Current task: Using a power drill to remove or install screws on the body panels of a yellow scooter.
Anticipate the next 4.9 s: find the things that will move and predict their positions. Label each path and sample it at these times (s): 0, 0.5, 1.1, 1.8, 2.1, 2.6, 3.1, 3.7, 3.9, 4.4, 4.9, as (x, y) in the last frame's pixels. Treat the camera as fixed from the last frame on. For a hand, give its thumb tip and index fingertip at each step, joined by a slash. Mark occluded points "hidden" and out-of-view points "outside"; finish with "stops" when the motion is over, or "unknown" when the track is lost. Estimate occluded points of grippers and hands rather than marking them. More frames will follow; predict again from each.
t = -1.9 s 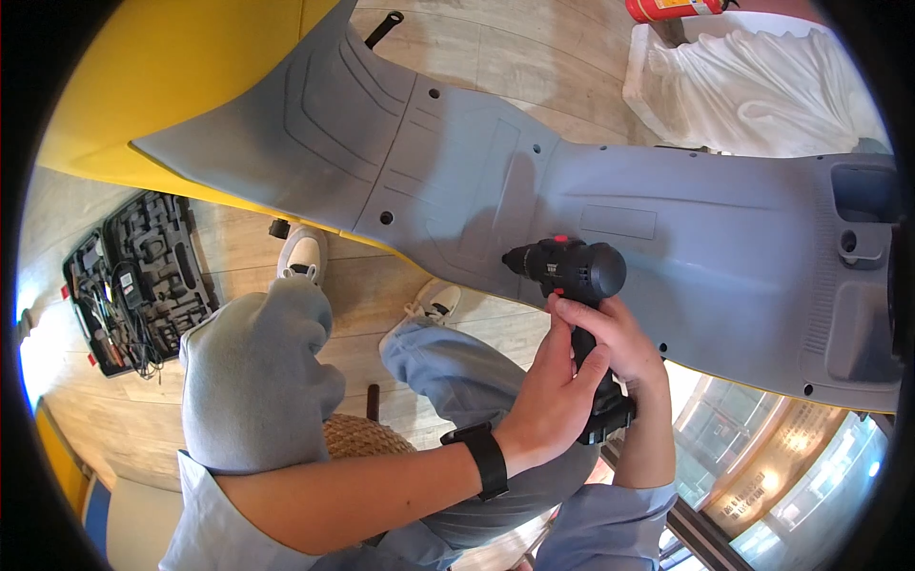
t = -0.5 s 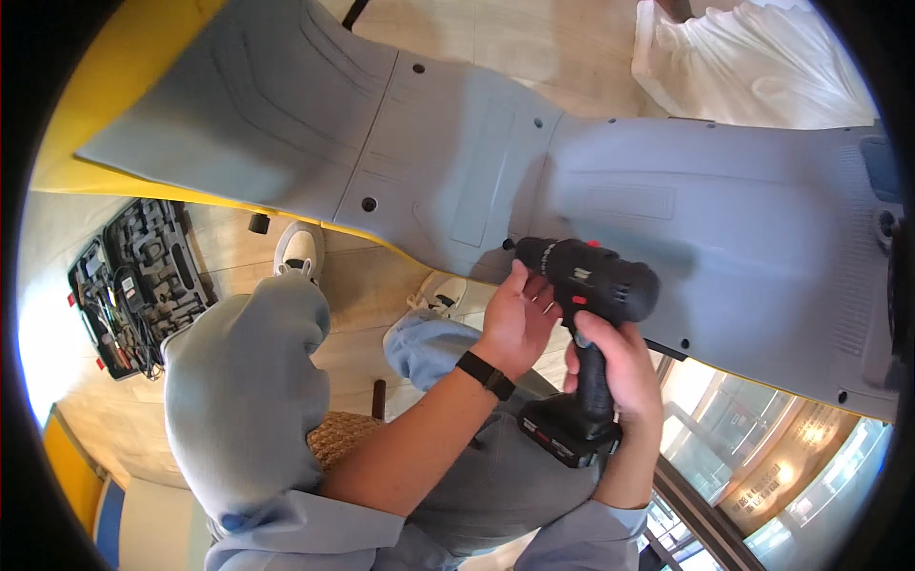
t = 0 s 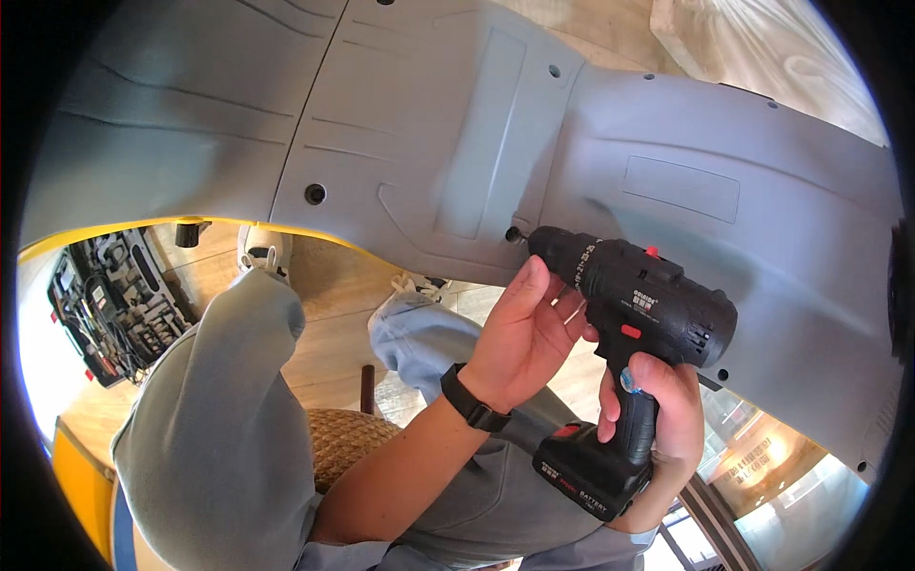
black cordless power drill: (636, 321) (626, 322) (616, 319) (620, 320) (623, 321) (616, 322) (629, 312) (641, 327) (639, 317) (634, 317) (625, 321)
left hand: (530, 258)/(577, 246) (518, 255)/(559, 231) (509, 244)/(568, 233) (519, 250)/(566, 244) (508, 250)/(567, 233) (509, 239)/(568, 238) (526, 246)/(578, 235) (531, 248)/(568, 243) (539, 252)/(571, 241) (537, 249)/(565, 251) (521, 245)/(579, 243)
right hand: (638, 356)/(614, 331) (619, 362)/(603, 339) (593, 365)/(591, 342) (604, 357)/(599, 337) (607, 358)/(602, 341) (593, 363)/(591, 343) (619, 352)/(605, 338) (642, 365)/(613, 326) (641, 349)/(609, 321) (635, 348)/(602, 323) (606, 363)/(601, 345)

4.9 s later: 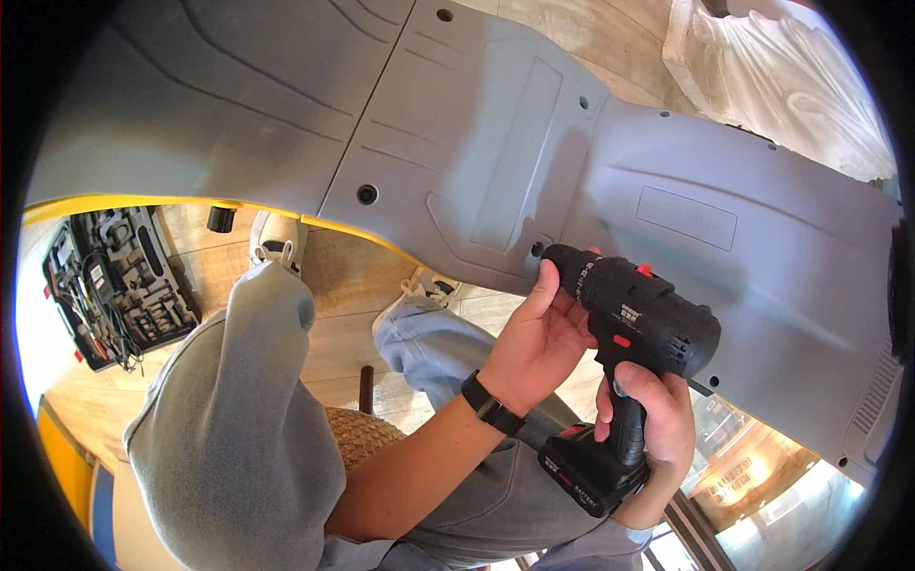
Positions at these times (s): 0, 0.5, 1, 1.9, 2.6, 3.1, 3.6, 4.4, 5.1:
black cordless power drill: (633, 331) (642, 312) (646, 322) (659, 335) (661, 345) (652, 346) (646, 347) stops
left hand: (543, 258)/(594, 260) (543, 261)/(588, 252) (551, 257)/(591, 263) (554, 277)/(596, 274) (574, 292)/(597, 280) (559, 289)/(581, 281) (555, 277)/(584, 259) (544, 272)/(584, 259) (575, 308)/(631, 304)
right hand: (618, 367)/(611, 352) (630, 349)/(618, 334) (638, 362)/(619, 327) (637, 375)/(625, 341) (655, 383)/(639, 331) (645, 377)/(617, 341) (621, 395)/(616, 362) (627, 405)/(627, 341) (625, 392)/(616, 355)

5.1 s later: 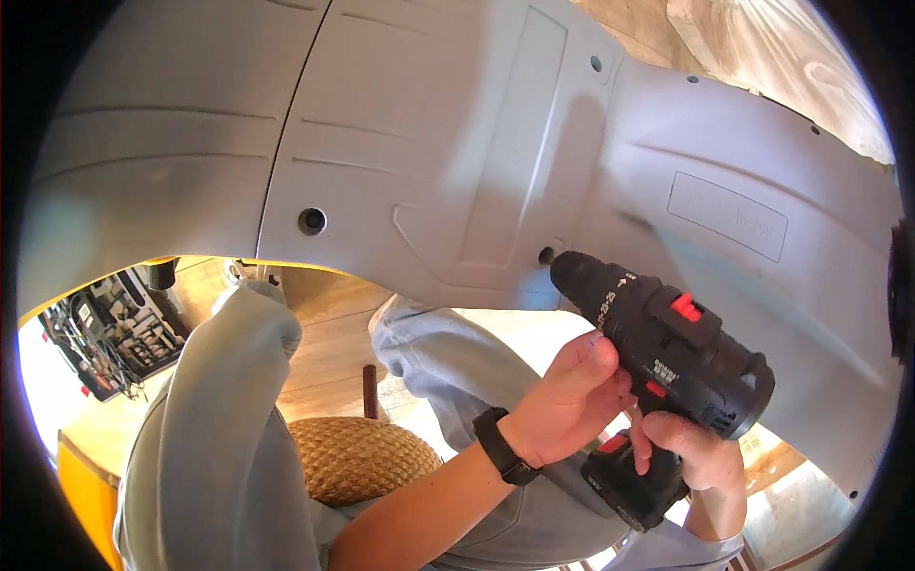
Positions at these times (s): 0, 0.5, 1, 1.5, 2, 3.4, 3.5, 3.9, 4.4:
black cordless power drill: (669, 368) (680, 352) (673, 367) (675, 356) (666, 363) (654, 362) (648, 363) (669, 356) (676, 352)
left hand: (591, 337)/(655, 318) (627, 339)/(648, 344) (612, 348)/(647, 335) (620, 338)/(642, 334) (643, 390)/(665, 338) (647, 397)/(673, 330) (641, 394)/(668, 328) (659, 383)/(677, 333) (658, 382)/(671, 331)
right hand: (645, 425)/(636, 382) (677, 400)/(648, 371) (654, 423)/(645, 378) (655, 416)/(644, 379) (645, 415)/(642, 392) (642, 426)/(642, 390) (633, 441)/(633, 383) (655, 410)/(649, 382) (661, 409)/(653, 388)

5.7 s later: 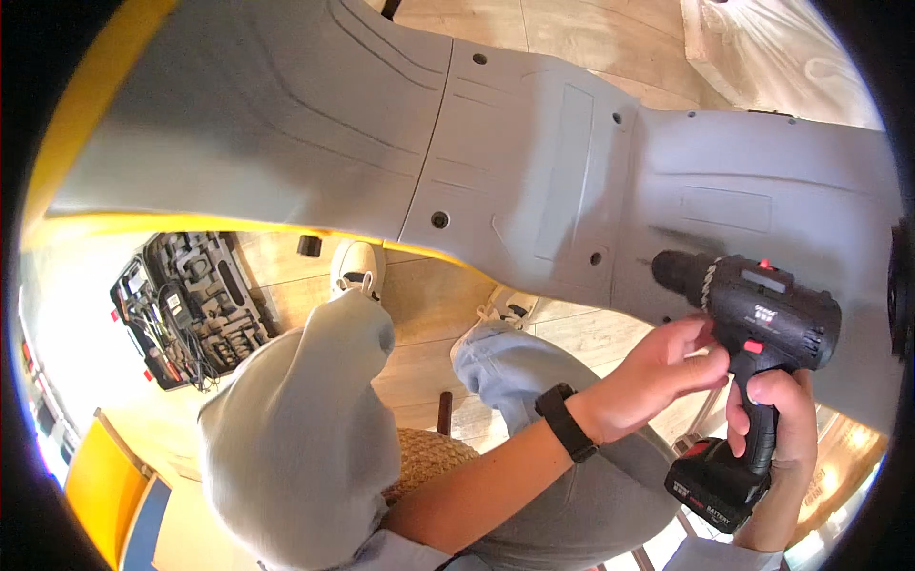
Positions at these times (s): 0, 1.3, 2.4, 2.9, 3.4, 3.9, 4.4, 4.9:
black cordless power drill: (755, 335) (656, 558) (547, 274) (543, 265) (507, 266) (495, 252) (513, 261) (551, 251)
right hand: (749, 382)/(729, 363) (736, 567)/outside (539, 313)/(538, 260) (529, 303)/(527, 271) (488, 300)/(495, 296) (472, 285)/(483, 298) (501, 280)/(498, 266) (556, 281)/(545, 261)

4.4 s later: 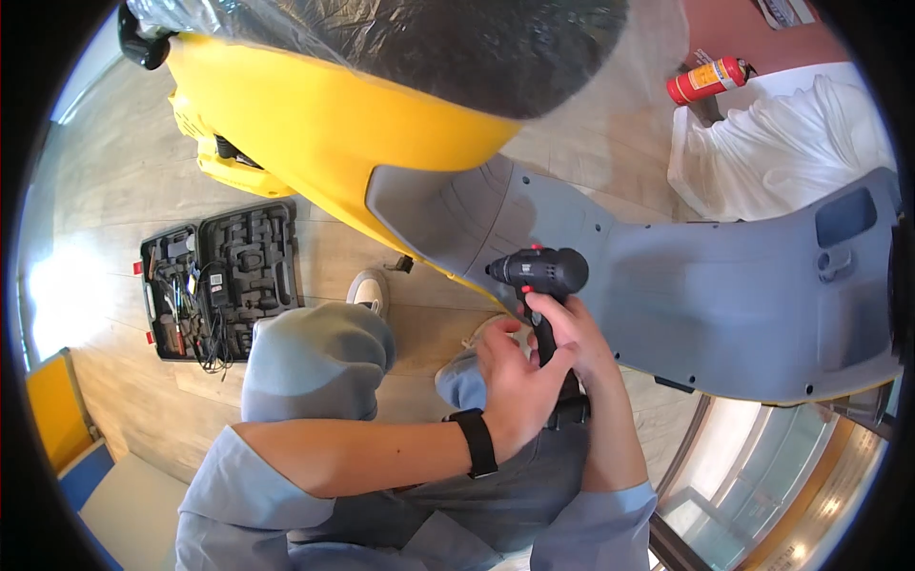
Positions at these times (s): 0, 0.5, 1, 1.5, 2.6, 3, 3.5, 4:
black cordless power drill: (539, 283) (556, 285) (556, 284) (554, 284) (555, 274) (548, 282) (568, 293) (580, 292)
left hand: (568, 354)/(523, 329) (604, 383)/(554, 321) (600, 378)/(552, 316) (593, 376)/(547, 319) (565, 342)/(557, 321) (539, 315)/(550, 316) (509, 287)/(519, 286) (515, 273)/(520, 271)
right hand: (532, 290)/(525, 292) (558, 296)/(550, 294) (554, 298)/(551, 295) (552, 298)/(548, 293) (548, 288)/(541, 299) (547, 312)/(549, 313) (549, 308)/(557, 312) (570, 307)/(571, 315)

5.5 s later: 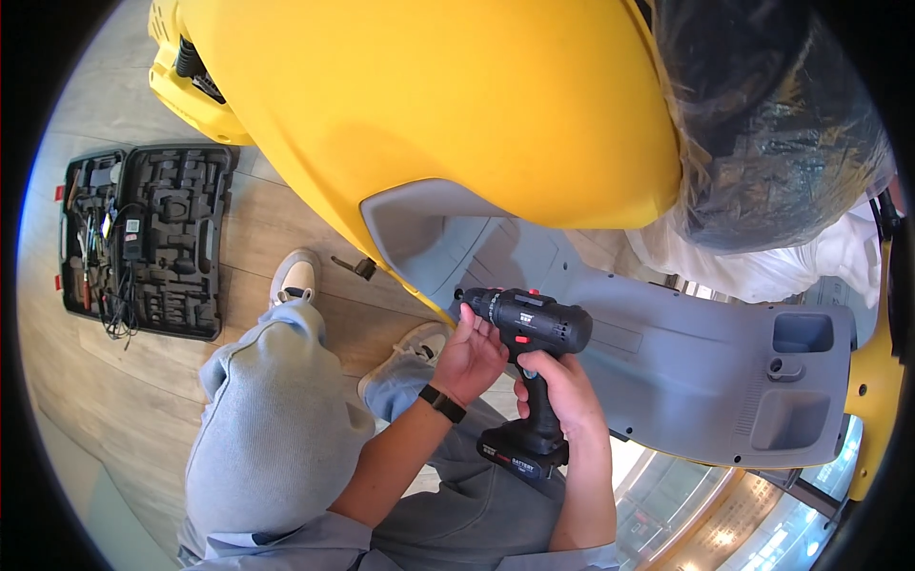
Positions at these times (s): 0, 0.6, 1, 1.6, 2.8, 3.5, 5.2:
left hand: (460, 304)/(496, 295) (460, 305)/(488, 307) (465, 313)/(487, 310) (455, 310)/(486, 304) (475, 308)/(486, 314) (466, 311)/(489, 307) (473, 317)/(499, 309)

